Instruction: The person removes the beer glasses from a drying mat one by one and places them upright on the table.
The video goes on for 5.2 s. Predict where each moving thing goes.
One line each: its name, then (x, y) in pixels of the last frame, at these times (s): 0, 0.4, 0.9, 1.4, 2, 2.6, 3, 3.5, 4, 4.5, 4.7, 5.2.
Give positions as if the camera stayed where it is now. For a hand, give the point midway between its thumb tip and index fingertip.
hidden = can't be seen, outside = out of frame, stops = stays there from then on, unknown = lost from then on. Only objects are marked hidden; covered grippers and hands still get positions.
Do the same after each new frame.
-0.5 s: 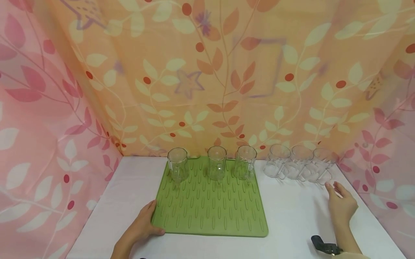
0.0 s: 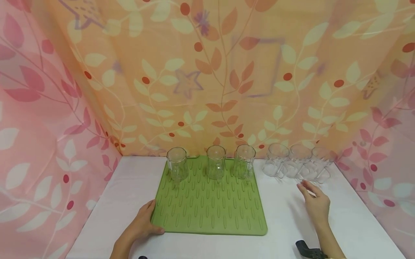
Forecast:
clear glass beer mug: (244, 162) (244, 162) (244, 162) (244, 162) (244, 162) (247, 162) (247, 164) (247, 165) (248, 166) (247, 167) (246, 167) (240, 170)
right hand: (302, 184) (273, 183) (258, 177) (250, 174) (249, 171) (259, 168) (261, 169) (262, 170) (266, 172) (265, 173) (265, 173) (258, 177)

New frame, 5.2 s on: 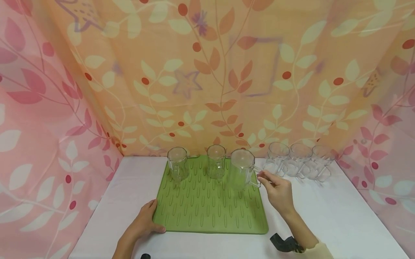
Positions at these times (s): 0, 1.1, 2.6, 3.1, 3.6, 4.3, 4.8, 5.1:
clear glass beer mug: (241, 169) (235, 170) (227, 173) (225, 173) (222, 175) (218, 182) stops
right hand: (259, 176) (253, 176) (247, 182) (245, 183) (243, 185) (237, 193) stops

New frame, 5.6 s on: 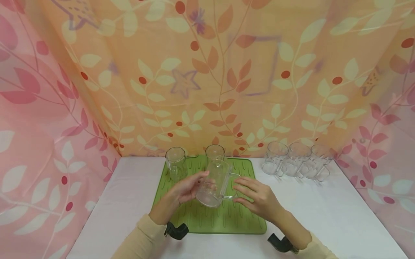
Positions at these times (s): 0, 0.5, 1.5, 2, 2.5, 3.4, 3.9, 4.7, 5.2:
clear glass beer mug: (215, 183) (214, 184) (215, 190) (216, 192) (217, 192) (218, 193) (218, 194) (221, 193) (237, 182)
left hand: (209, 176) (211, 182) (211, 188) (211, 189) (211, 190) (212, 191) (212, 192) (212, 192) (202, 195)
right hand: (232, 195) (237, 185) (240, 177) (237, 181) (236, 184) (236, 186) (236, 188) (241, 187) (259, 183)

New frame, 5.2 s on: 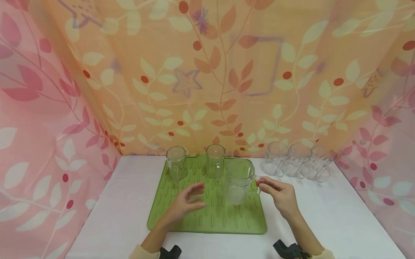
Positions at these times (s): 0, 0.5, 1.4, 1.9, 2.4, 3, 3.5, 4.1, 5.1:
clear glass beer mug: (238, 182) (258, 179) (281, 182) (285, 183) stops
left hand: (203, 194) (182, 195) (155, 202) (153, 210) (154, 216) (156, 219) unknown
right hand: (260, 183) (279, 185) (301, 192) (305, 195) (307, 197) (305, 198) (305, 198) (306, 197) (309, 184)

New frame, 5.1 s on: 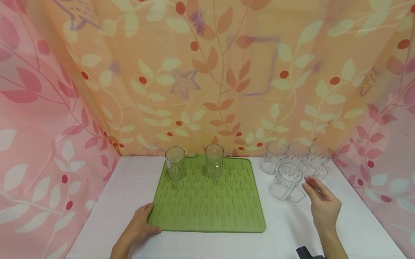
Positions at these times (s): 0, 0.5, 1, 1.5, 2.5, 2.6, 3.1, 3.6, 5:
right hand: (307, 182) (278, 173) (252, 169) (233, 170) (213, 173) (213, 173) (216, 172) (222, 171) (229, 169)

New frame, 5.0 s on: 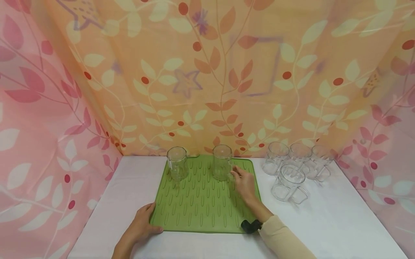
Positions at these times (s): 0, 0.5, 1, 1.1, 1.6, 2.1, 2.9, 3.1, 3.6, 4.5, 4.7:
clear glass beer mug: (222, 163) (223, 164) (225, 167) (226, 167) (231, 170) (229, 174) (229, 175) (230, 175) (229, 173) (226, 172) (226, 172)
right hand: (231, 170) (236, 171) (240, 173) (241, 174) (247, 179) (247, 183) stops

